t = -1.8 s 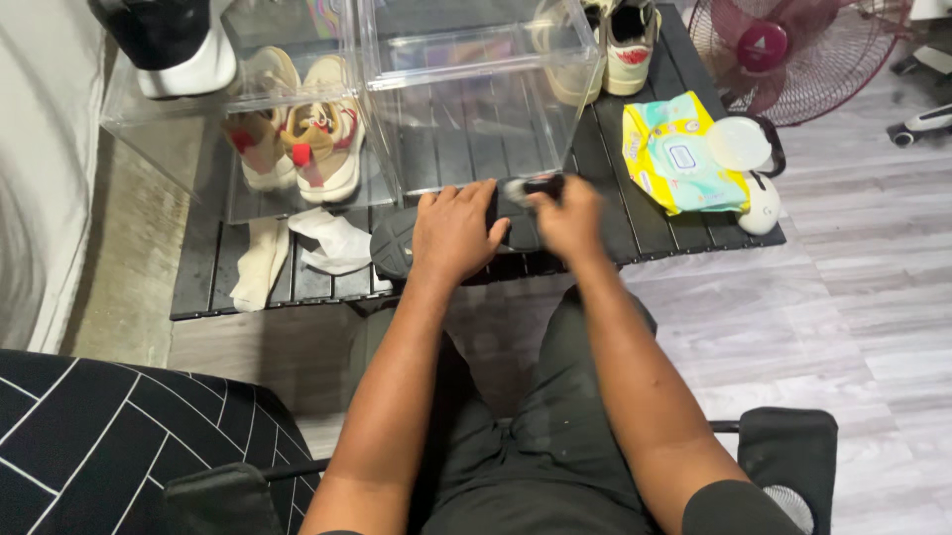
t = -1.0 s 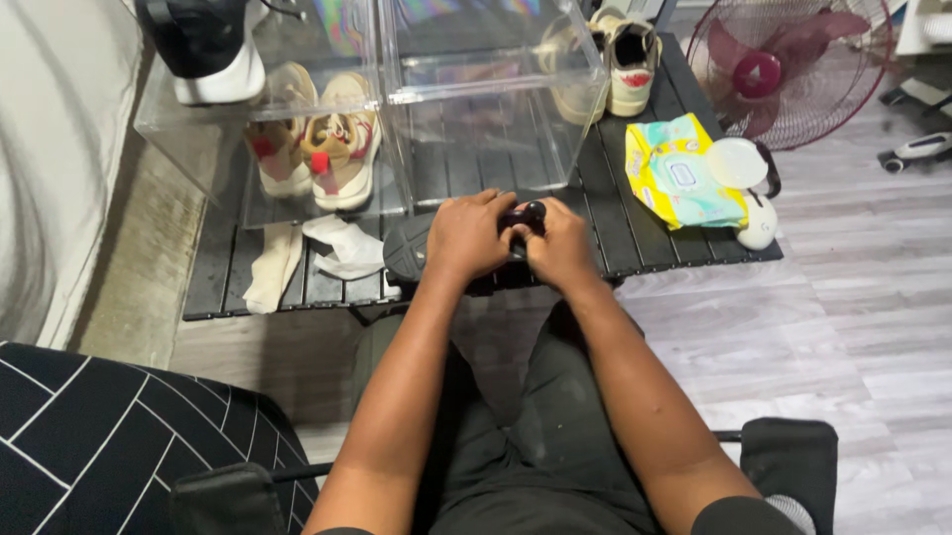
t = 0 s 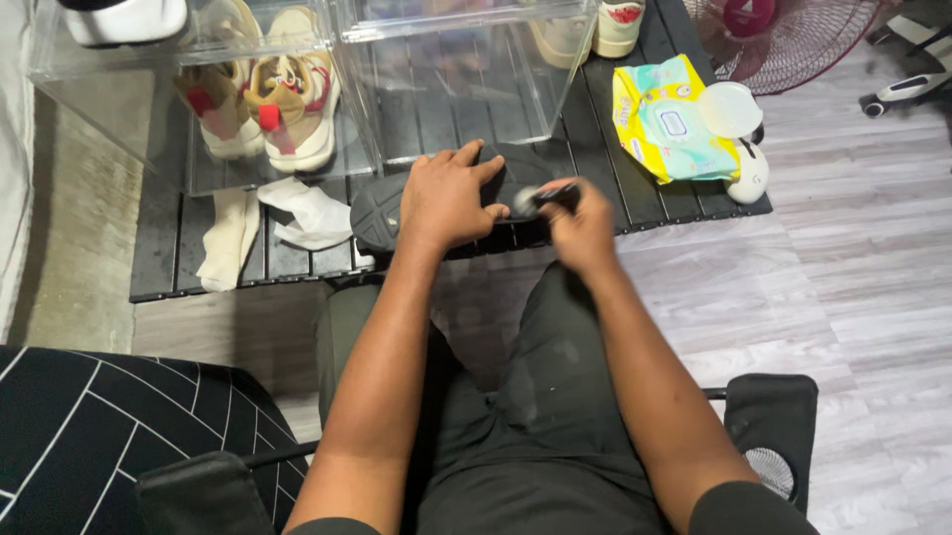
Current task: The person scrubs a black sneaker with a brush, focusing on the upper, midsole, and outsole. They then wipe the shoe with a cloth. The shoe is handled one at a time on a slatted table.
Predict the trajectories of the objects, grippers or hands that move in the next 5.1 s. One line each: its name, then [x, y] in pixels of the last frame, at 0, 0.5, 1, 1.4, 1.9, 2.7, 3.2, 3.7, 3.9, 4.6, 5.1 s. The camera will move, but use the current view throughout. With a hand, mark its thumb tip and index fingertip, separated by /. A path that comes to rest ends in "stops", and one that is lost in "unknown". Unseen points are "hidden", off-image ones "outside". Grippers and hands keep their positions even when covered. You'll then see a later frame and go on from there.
small black-handled brush: [546, 198] [540, 194] [553, 163] [524, 149] [504, 152] [539, 146] [551, 158] [521, 210] [570, 181] [560, 163] [559, 158]
left hand: [504, 217]/[497, 160] [503, 219]/[496, 161] [504, 220]/[497, 163] [506, 220]/[481, 131] [510, 223]/[457, 119] [510, 222]/[460, 116] [509, 219]/[470, 122] [503, 222]/[497, 162] [501, 225]/[499, 163] [506, 225]/[500, 163] [505, 226]/[473, 135]
right hand: [547, 208]/[548, 195] [545, 200]/[543, 184] [540, 173]/[544, 159] [515, 160]/[522, 146] [497, 160]/[518, 158] [528, 154]/[547, 160] [534, 165]/[556, 172] [520, 216]/[536, 208] [550, 186]/[569, 191] [548, 171]/[567, 177] [545, 161]/[561, 162]

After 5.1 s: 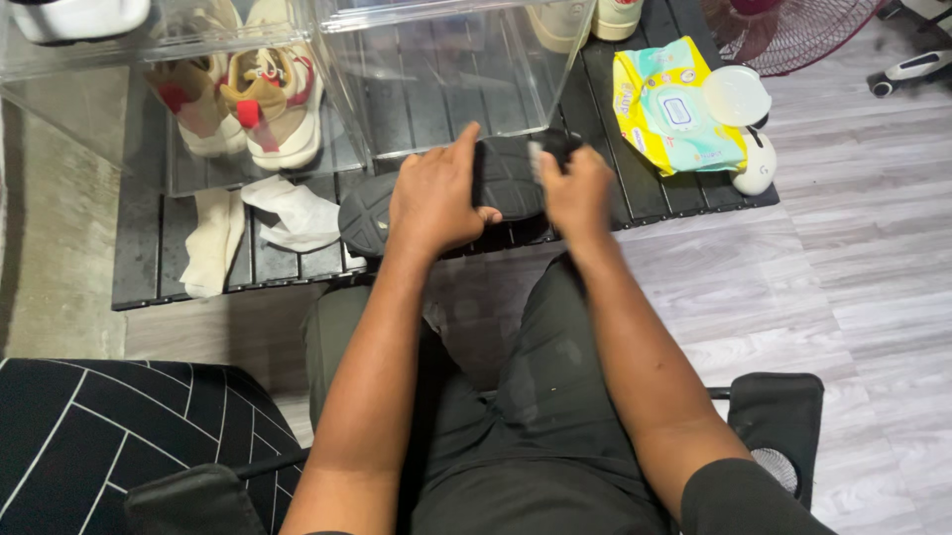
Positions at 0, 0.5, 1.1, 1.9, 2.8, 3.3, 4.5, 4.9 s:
black sneaker with white midsole: [446, 196] [446, 202] [445, 202] [447, 201] [448, 197] [471, 190] [508, 163] [472, 179]
small black-handled brush: [555, 149] [506, 127] [498, 128] [500, 148] [534, 198] [574, 161] hidden hidden
crumpled white wipe: [293, 215] [293, 215] [293, 215] [293, 215] [293, 215] [293, 215] [291, 192] [325, 153]
left hand: [499, 222]/[463, 126] [500, 225]/[448, 116] [499, 225]/[442, 111] [498, 226]/[445, 107] [498, 221]/[484, 148] [502, 221]/[513, 154] [330, 208]/[315, 198] [338, 149]/[333, 144]
right hand: [541, 152]/[556, 153] [497, 136]/[517, 136] [494, 135]/[512, 130] [488, 162]/[502, 153] [533, 205]/[545, 200] [564, 167]/[575, 154] [603, 76]/[613, 105] [501, 141]/[514, 102]

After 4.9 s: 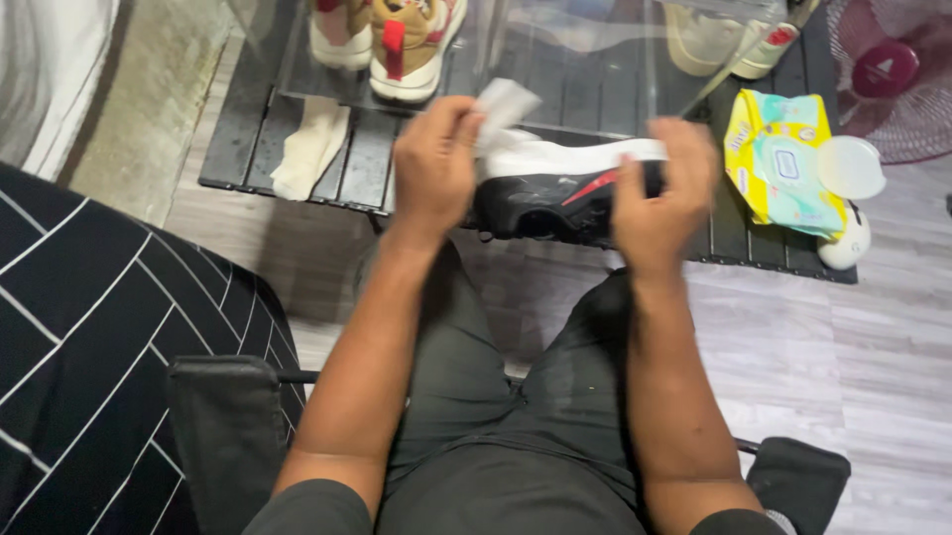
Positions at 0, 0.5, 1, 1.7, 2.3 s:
black sneaker with white midsole: [573, 186] [585, 197] [649, 193] [581, 197] [572, 181]
crumpled white wipe: [501, 116] [734, 169] [761, 212] [648, 254] [660, 216]
left hand: [475, 116]/[472, 110] [568, 239]/[587, 145] [624, 171]/[639, 179] [635, 131]/[670, 142] [623, 156]/[631, 133]
right hand: [625, 159]/[656, 126] [727, 158]/[721, 160] [718, 218]/[706, 191] [624, 234]/[615, 222] [653, 196]/[641, 189]

